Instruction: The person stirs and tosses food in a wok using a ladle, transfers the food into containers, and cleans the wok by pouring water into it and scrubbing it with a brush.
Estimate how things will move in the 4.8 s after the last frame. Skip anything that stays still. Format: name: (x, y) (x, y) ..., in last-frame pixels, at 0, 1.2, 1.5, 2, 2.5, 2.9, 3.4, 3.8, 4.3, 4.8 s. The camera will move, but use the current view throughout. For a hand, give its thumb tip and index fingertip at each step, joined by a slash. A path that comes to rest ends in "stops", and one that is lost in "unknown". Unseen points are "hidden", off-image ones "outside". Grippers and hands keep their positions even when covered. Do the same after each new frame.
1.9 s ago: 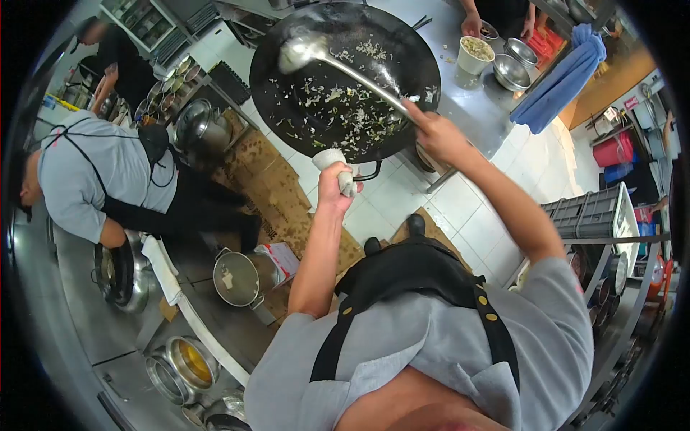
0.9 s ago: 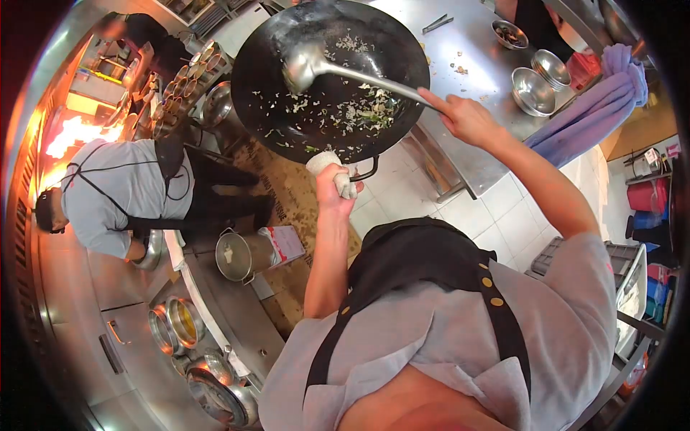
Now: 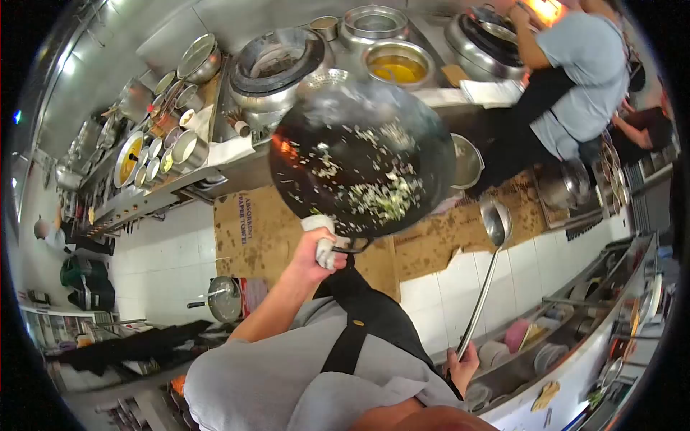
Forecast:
black wok: (361, 159) (270, 54) stops
long steel ladle with wooden grip: (487, 280) (330, 18) (367, 13) (385, 29) (359, 15) (318, 49) (305, 34) outside (377, 1) (379, 29)
folded white cloth: (322, 239) (264, 71) (265, 73) (235, 91) (209, 115) (186, 133) (197, 131) (197, 134) (194, 148) (193, 145)
left hand: (329, 238)/(336, 234) (265, 62)/(267, 65) (264, 62)/(269, 66) (228, 81)/(234, 83) (203, 106)/(208, 108) (182, 125)/(187, 126) (191, 123)/(198, 124) (189, 126)/(197, 128) (186, 142)/(195, 142) (186, 138)/(197, 138)
right hand: (451, 353)/(457, 343) (320, 5)/(321, 8) (363, 13)/(366, 14) (380, 14)/(383, 16) outside/(338, 4) (287, 32)/(290, 36) (298, 41)/(297, 29) outside outside/(362, 0) (369, 15)/(371, 15)

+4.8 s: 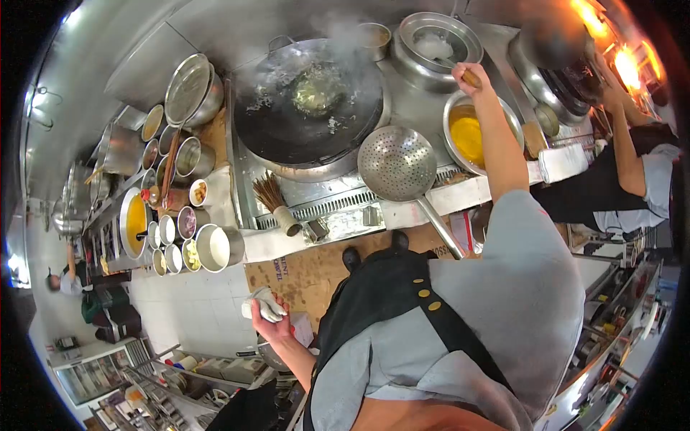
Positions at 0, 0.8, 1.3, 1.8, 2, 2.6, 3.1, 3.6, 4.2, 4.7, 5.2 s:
long steel ladle with wooden grip: (453, 65) (424, 121) (350, 172) (362, 89) (438, 118) (442, 156) (435, 172) (435, 172) (435, 172) (440, 159) (401, 104)
folded white cloth: (265, 307) (278, 311) (287, 311) (285, 306) (279, 308) (326, 155) (310, 167) (268, 268) (271, 269) (287, 229) (282, 242)
left hand: (252, 301)/(263, 291) (279, 301)/(282, 302) (290, 305)/(291, 306) (290, 302)/(289, 299) (282, 302)/(285, 301) (317, 142)/(327, 146) (311, 151)/(318, 158) (255, 253)/(269, 254) (253, 259)/(269, 256) (261, 224)/(297, 213) (256, 242)/(291, 224)
right hand: (459, 64)/(462, 66) (458, 163)/(442, 155) (359, 222)/(352, 207) (370, 128)/(361, 103) (445, 177)/(444, 147) (458, 208)/(457, 184) (407, 254)/(403, 255) (393, 201)/(390, 200) (364, 257)/(361, 252) (452, 204)/(457, 188) (409, 164)/(412, 135)

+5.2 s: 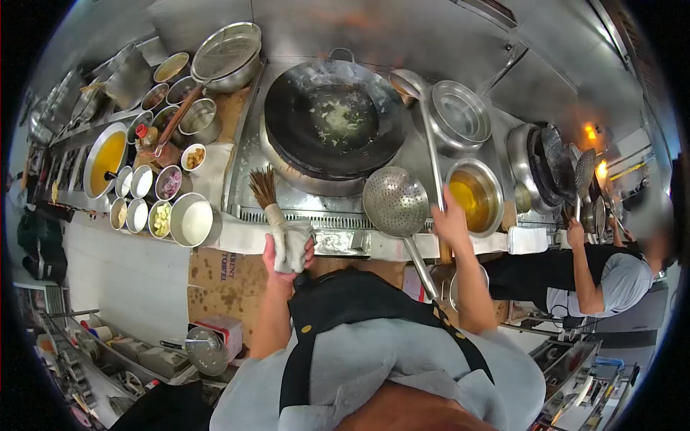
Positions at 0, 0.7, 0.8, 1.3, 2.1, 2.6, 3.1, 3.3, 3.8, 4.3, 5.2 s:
long steel ladle with wooden grip: (433, 156) (384, 142) (395, 136) (350, 129) (359, 151) (402, 170) (410, 168) (419, 184) (341, 121) (392, 189) (435, 181)
folded white cloth: (290, 244) (231, 242) (237, 236) (274, 233) (273, 221) (258, 204) (260, 210) (246, 225) (304, 239) (309, 185) (353, 174)
left hand: (262, 233)/(305, 228) (209, 227)/(247, 221) (213, 225)/(250, 219) (253, 212)/(294, 225) (258, 203)/(289, 209) (240, 188)/(273, 190) (242, 194)/(274, 199) (229, 204)/(265, 208) (298, 215)/(319, 244) (297, 163)/(314, 169) (354, 163)/(357, 165)
right hand: (435, 209)/(444, 186) (389, 178)/(394, 158) (396, 173)/(403, 151) (354, 167)/(355, 155) (393, 196)/(385, 165) (432, 230)/(423, 197) (455, 222)/(441, 189) (470, 240)/(453, 203) (345, 168)/(346, 163) (414, 253)/(411, 237) (445, 244)/(452, 217)

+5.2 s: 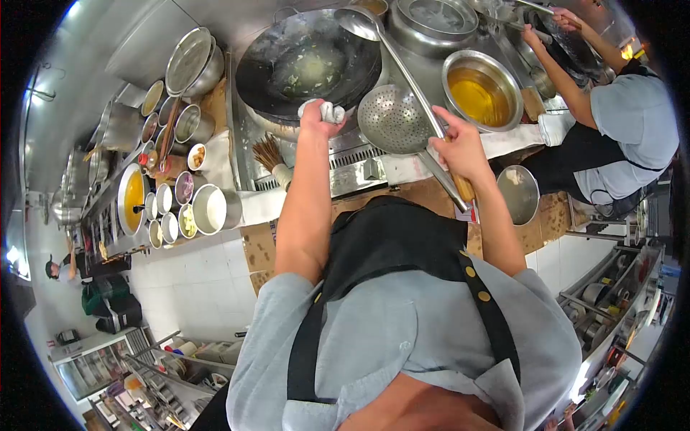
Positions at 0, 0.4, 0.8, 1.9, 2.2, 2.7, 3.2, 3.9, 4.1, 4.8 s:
black wok: (308, 65) (306, 60) (306, 62) (303, 64) (303, 63) (302, 67) (300, 82) (275, 109) (268, 106) (255, 98)
long steel ladle with wooden grip: (412, 86) (448, 95) (445, 111) (449, 116) (445, 113) (422, 58) (403, 70) (336, 107) (328, 98) (264, 85)
folded white cloth: (327, 111) (309, 116) (311, 110) (313, 111) (316, 111) (320, 111) (321, 144) (277, 182) (272, 178) (270, 165)
left hand: (323, 101)/(328, 101) (308, 102)/(310, 101) (307, 93)/(311, 97) (313, 101)/(315, 102) (315, 100)/(316, 101) (315, 103)/(317, 102) (315, 133)/(314, 132) (275, 175)/(278, 171) (271, 171)/(271, 170) (264, 157)/(280, 153)
right hand: (435, 145)/(434, 113) (456, 159)/(462, 132) (461, 147)/(462, 134) (461, 162)/(466, 151) (458, 165)/(461, 159) (459, 128)/(463, 113) (470, 125)/(463, 99) (408, 179)/(396, 135) (401, 168)/(389, 125) (334, 130)/(309, 80)

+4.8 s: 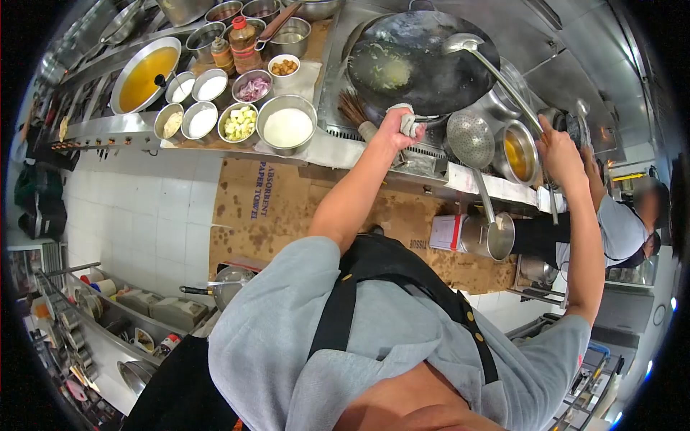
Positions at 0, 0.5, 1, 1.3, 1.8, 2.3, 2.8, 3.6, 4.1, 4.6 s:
black wok: (423, 67) (423, 61) (426, 60) (426, 55) (424, 53) (435, 68) (428, 60) (422, 63) stops
long steel ladle with wooden grip: (509, 88) (506, 74) (504, 57) (499, 41) (496, 47) (545, 109) (524, 98) (556, 119) (512, 133) (451, 76)
folded white cloth: (406, 123) (410, 121) (423, 123) (429, 120) (434, 118) (430, 108) (441, 103) (404, 110) (301, 188) (341, 185)
left hand: (411, 114)/(419, 119) (412, 112)/(422, 119) (426, 113)/(439, 120) (428, 107)/(443, 115) (434, 106)/(452, 115) (436, 104)/(437, 108) (447, 96)/(444, 99) (408, 97)/(410, 105) (300, 174)/(308, 180) (341, 173)/(347, 178)
right hand: (543, 144)/(543, 115) (546, 127)/(543, 100) (553, 101)/(544, 78) (548, 76)/(535, 52) (543, 79)/(536, 60) (545, 142)/(544, 138) (525, 101)/(526, 103) (574, 142)/(565, 137) (533, 159)/(531, 161) (466, 97)/(466, 99)

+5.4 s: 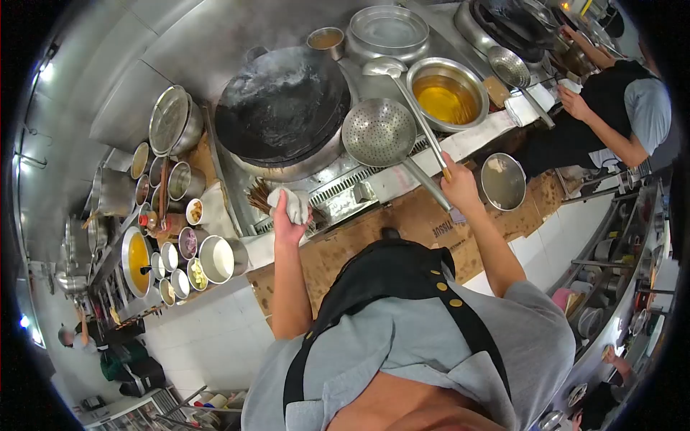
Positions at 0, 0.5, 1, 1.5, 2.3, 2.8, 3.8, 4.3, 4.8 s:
long steel ladle with wooden grip: (418, 116) (407, 42) (387, 27) (359, 28) (390, 145) (390, 145) (390, 145) (390, 145) hidden
folded white cloth: (291, 205) (272, 267) (282, 313) (281, 284) (247, 232) (284, 291) (240, 208) (301, 152) (297, 153)
bamboo wok brush: (262, 198) (262, 198) (262, 198) (262, 198) (262, 198) (246, 218) (207, 154) (260, 97) (241, 141)
left hand: (281, 192)/(298, 194) (255, 262)/(271, 255) (266, 310)/(280, 302) (264, 280)/(278, 272) (229, 226)/(252, 217) (265, 292)/(286, 278) (221, 201)/(241, 196) (301, 141)/(302, 143) (288, 141)/(294, 140)
right hand: (447, 179)/(446, 151) (405, 54)/(405, 55) (390, 20)/(393, 21) (375, 48)/(369, 36) (339, 196)/(332, 180) (263, 223)/(258, 201) (240, 151)/(237, 126) (280, 111)/(277, 97) (252, 139)/(253, 138)

